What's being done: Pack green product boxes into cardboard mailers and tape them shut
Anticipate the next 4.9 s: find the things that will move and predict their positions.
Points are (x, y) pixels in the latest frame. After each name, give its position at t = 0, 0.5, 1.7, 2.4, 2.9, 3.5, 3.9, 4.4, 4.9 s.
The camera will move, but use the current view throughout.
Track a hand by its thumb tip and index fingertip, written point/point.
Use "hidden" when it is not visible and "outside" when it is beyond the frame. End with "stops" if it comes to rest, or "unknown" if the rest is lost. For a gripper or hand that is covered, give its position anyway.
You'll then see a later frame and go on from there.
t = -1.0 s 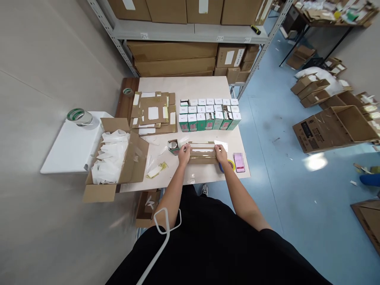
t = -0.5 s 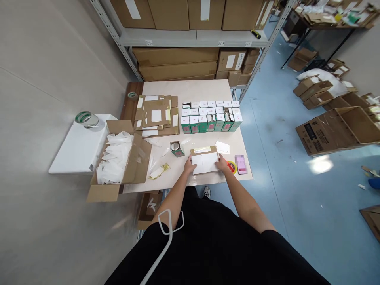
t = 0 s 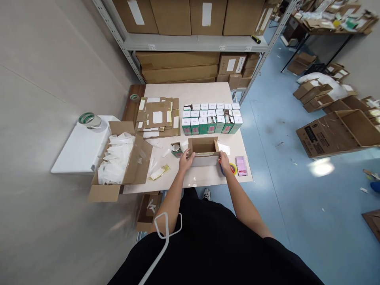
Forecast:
small cardboard mailer box: (204, 150) (202, 154) (204, 157) (196, 164) (167, 181) (135, 191) (129, 192) (144, 178) (191, 164)
white padding piece: hidden hidden hidden hidden hidden hidden (123, 155) (127, 147) (184, 151)
left hand: (194, 153)/(188, 149) (190, 159)/(188, 152) (200, 167)/(197, 170) (191, 174)/(191, 173) (172, 189)/(172, 187) (152, 195)/(154, 194) (150, 195)/(151, 195) (155, 186)/(155, 184) (187, 175)/(186, 173)
right hand: (221, 152)/(217, 154) (215, 157)/(218, 151) (215, 166)/(214, 155) (206, 158)/(206, 149) (173, 161)/(169, 151) (128, 168)/(126, 164) (124, 163)/(120, 159) (134, 153)/(125, 147) (195, 154)/(191, 151)

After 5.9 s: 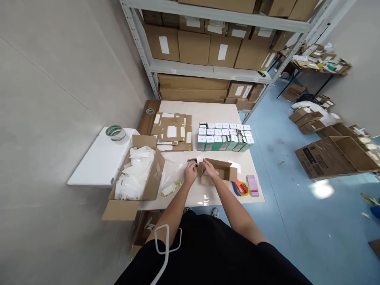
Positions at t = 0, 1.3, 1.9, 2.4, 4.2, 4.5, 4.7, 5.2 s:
small cardboard mailer box: (216, 172) (216, 172) (217, 172) (219, 170) (164, 197) (160, 201) (160, 201) (169, 199)
green product box: (193, 165) (215, 164) (217, 173) (215, 171) (170, 198) (171, 201) (170, 200) (175, 197)
white padding piece: hidden hidden hidden hidden hidden hidden (136, 184) (140, 177)
left hand: (196, 168)/(197, 163) (206, 159)/(203, 154) (208, 172)/(208, 164) (209, 182)/(208, 176) (168, 210)/(169, 210) (168, 212)/(169, 212) (168, 212)/(169, 212) (174, 209)/(175, 209)
right hand: (202, 162)/(201, 159) (222, 165)/(227, 161) (227, 168)/(230, 163) (228, 169)/(229, 161) (140, 191)/(130, 191) unknown

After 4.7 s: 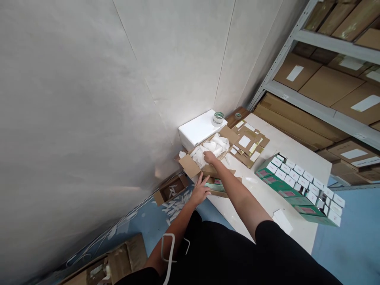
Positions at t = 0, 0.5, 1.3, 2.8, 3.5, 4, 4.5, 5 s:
small cardboard mailer box: (216, 180) (220, 184) (265, 201) (259, 205) (264, 205) (264, 208) (257, 202) (256, 202)
green product box: (214, 186) (220, 188) (259, 203) (259, 207) (262, 204) hidden hidden hidden
white padding piece: (204, 154) (215, 153) (269, 198) hidden hidden hidden hidden hidden
left hand: (209, 193)/(209, 194) (214, 195)/(214, 196) (253, 207)/(252, 206) (241, 205)/(249, 193) (251, 200)/(250, 188) (254, 200)/(262, 187) (245, 208)/(249, 194) (243, 206)/(247, 192)
right hand: (203, 157)/(200, 156) (217, 159)/(211, 156) (272, 205)/(271, 200) (270, 231)/(278, 229) (270, 221)/(273, 221) (270, 218)/(281, 220) (282, 223)/(292, 218) (268, 239)/(270, 236)

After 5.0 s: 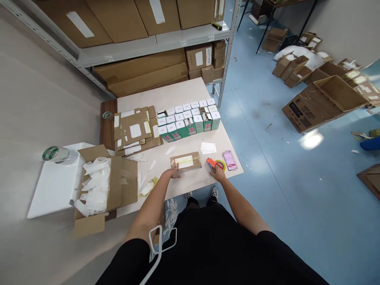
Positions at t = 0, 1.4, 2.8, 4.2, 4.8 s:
orange and blue tape dispenser: (216, 165) (187, 160) (190, 161) hidden (189, 160)
left hand: (180, 178)/(178, 164) (176, 155)/(180, 153) (154, 158)/(158, 160) (173, 167)/(173, 167) (174, 163)/(176, 162)
right hand: (211, 172)/(212, 167) (186, 171)/(187, 163) (187, 164)/(189, 160) unknown

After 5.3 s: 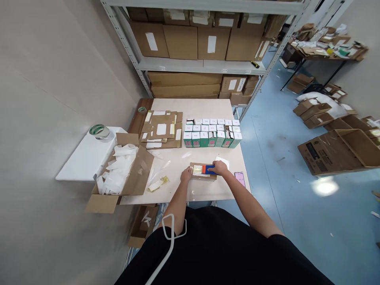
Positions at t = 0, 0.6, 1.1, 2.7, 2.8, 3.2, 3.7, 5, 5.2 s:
small cardboard mailer box: (203, 171) (203, 171) (199, 171) hidden (201, 169) (201, 170) (202, 170) (184, 167) (188, 169)
orange and blue tape dispenser: (210, 169) (222, 172) (222, 171) (199, 165) (202, 166) (212, 169) (221, 173) (184, 165) (190, 167)
right hand: (209, 171)/(213, 168) (223, 172)/(227, 169) (221, 171)/(225, 170) (197, 167)/(206, 162) (201, 167)/(209, 163) (211, 169)/(218, 168) (220, 173)/(227, 174) (184, 164)/(192, 164) (187, 167)/(195, 164)

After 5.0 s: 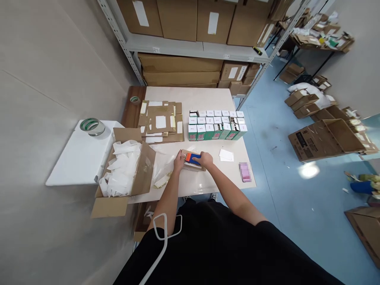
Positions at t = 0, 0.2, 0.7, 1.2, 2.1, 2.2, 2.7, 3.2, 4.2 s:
small cardboard mailer box: (193, 161) (197, 163) (205, 162) (205, 163) (203, 162) (201, 162) (189, 163) (198, 164) (197, 160)
orange and blue tape dispenser: (193, 159) (198, 161) (211, 160) (219, 162) (226, 163) (222, 162) (191, 159) (198, 159) (221, 158)
left hand: (183, 154)/(181, 150) (188, 158)/(187, 155) (194, 158)/(192, 156) (194, 159)/(193, 156) (191, 158)/(192, 157) (188, 157)/(189, 157) (182, 152)/(182, 151) (187, 155)/(187, 153) (188, 154)/(188, 153)
right hand: (193, 158)/(200, 157) (196, 161)/(204, 157) (208, 161)/(214, 157) (219, 162)/(225, 160) (226, 163)/(231, 163) (221, 162)/(227, 163) (191, 159)/(198, 157) (195, 160)/(201, 154) (221, 158)/(228, 157)

